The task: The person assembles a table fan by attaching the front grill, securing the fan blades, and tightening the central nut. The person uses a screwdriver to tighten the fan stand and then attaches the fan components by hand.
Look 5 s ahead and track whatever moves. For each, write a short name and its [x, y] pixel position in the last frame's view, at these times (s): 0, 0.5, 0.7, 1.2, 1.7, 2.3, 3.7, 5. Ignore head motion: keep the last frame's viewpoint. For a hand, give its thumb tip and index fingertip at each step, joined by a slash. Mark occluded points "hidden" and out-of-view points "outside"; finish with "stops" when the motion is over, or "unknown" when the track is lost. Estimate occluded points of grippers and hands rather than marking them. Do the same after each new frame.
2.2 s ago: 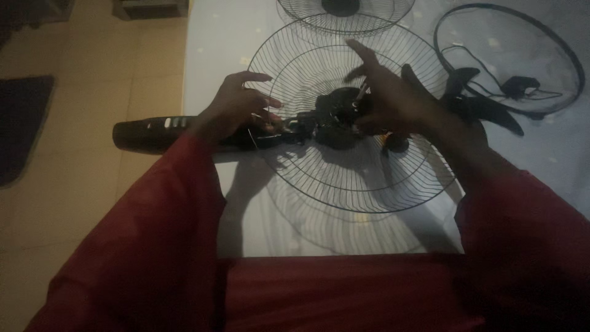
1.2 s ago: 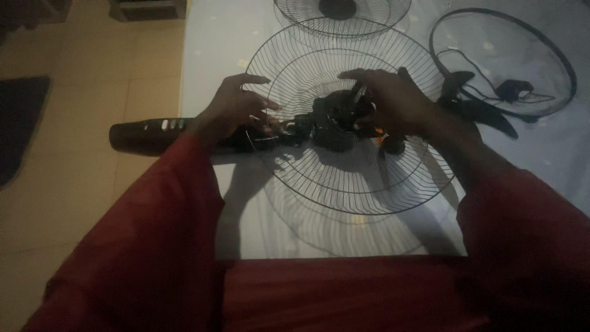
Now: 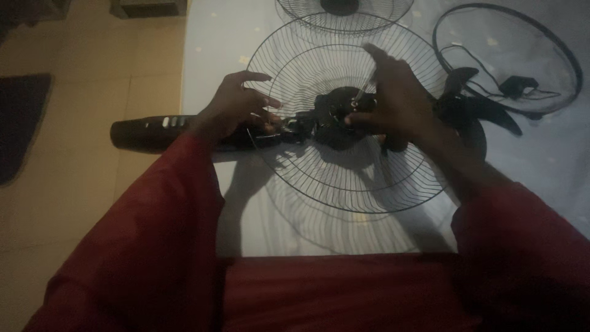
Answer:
right hand: [350, 120]/[368, 44] [350, 121]/[363, 45] [358, 127]/[355, 52] [365, 122]/[356, 55] [356, 122]/[348, 63] [353, 124]/[348, 54] [345, 122]/[351, 59] [345, 118]/[354, 56]

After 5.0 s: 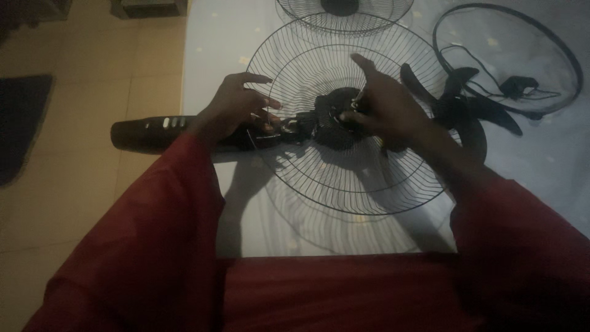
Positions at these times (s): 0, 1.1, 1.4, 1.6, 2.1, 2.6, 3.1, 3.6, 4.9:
right hand: [347, 118]/[356, 56] [342, 118]/[364, 51] [337, 112]/[368, 52] [336, 109]/[363, 96] [340, 115]/[357, 73] [346, 123]/[351, 56] [341, 118]/[337, 100] [338, 111]/[342, 96] [351, 126]/[358, 101]

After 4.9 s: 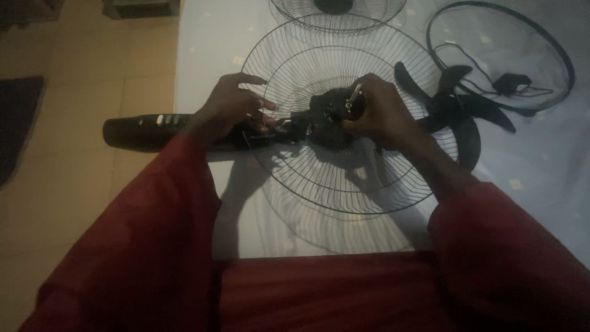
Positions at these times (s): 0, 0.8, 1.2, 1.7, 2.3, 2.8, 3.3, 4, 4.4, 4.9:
left hand: [261, 104]/[261, 84] [271, 117]/[276, 101] [257, 95]/[256, 77] [257, 95]/[255, 75] [255, 88]/[255, 75] [254, 91]/[253, 77] [249, 85]/[254, 78] [255, 98]/[255, 81] [256, 98]/[259, 83] [260, 107]/[260, 94]
right hand: [345, 125]/[353, 100] [342, 130]/[349, 66] [351, 126]/[345, 58] [340, 121]/[346, 55] [334, 127]/[324, 109] [347, 127]/[351, 52] [352, 125]/[355, 48] [374, 118]/[374, 75] [368, 114]/[368, 101] [367, 114]/[364, 107]

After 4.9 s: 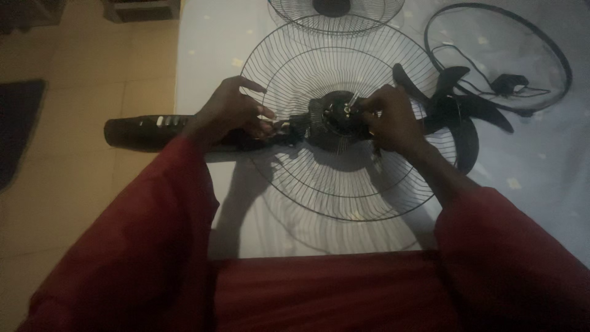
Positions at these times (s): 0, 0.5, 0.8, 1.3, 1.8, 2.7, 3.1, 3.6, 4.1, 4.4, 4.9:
left hand: [258, 108]/[258, 96] [267, 116]/[266, 95] [257, 108]/[255, 91] [262, 106]/[262, 88] [256, 104]/[259, 83] [255, 107]/[255, 87] [258, 104]/[260, 85] [257, 103]/[260, 86] [289, 107]/[273, 52] [328, 142]/[322, 93] [334, 136]/[319, 93]
right hand: [365, 114]/[362, 108] [364, 110]/[366, 100] [368, 110]/[371, 106] [367, 106]/[368, 108] [359, 113]/[355, 91] [335, 130]/[338, 95] [335, 123]/[347, 92] [335, 123]/[338, 95] [333, 134]/[339, 96] [344, 131]/[343, 90] [345, 127]/[340, 101]

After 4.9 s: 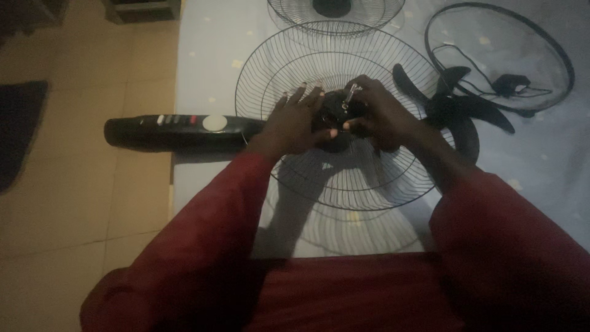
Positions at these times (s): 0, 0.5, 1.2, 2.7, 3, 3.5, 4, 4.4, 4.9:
right hand: [346, 127]/[341, 102] [336, 123]/[343, 101] [324, 115]/[351, 106] [334, 120]/[352, 109] [328, 117]/[351, 109] [326, 107]/[353, 102] [341, 122]/[346, 101] [340, 123]/[352, 105] [336, 124]/[352, 108]

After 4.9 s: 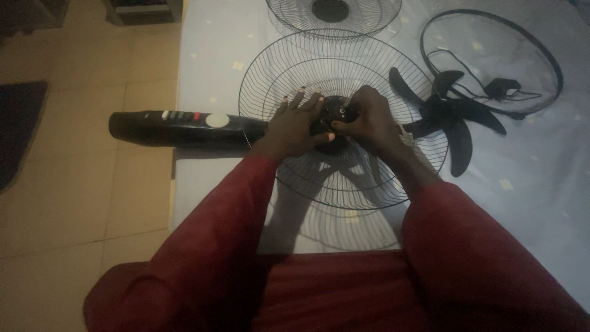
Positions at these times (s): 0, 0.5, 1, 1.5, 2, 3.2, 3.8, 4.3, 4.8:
black five-blade fan propeller: [440, 111] [440, 111] [440, 111] [440, 111] [440, 111] [440, 111] [440, 111] [441, 114] [469, 92]
left hand: [333, 139]/[320, 97] [332, 139]/[320, 98] [333, 140]/[321, 99] [334, 139]/[320, 98] [332, 140]/[321, 98] [331, 140]/[321, 98] [327, 138]/[327, 94] [333, 132]/[337, 97] [329, 128]/[334, 103]
right hand: [335, 126]/[351, 110] [335, 125]/[350, 111] [334, 125]/[350, 115] [336, 126]/[357, 57] [329, 124]/[348, 57] [325, 121]/[359, 57] [333, 116]/[350, 72] [448, 119]/[457, 106] [454, 128]/[464, 119]

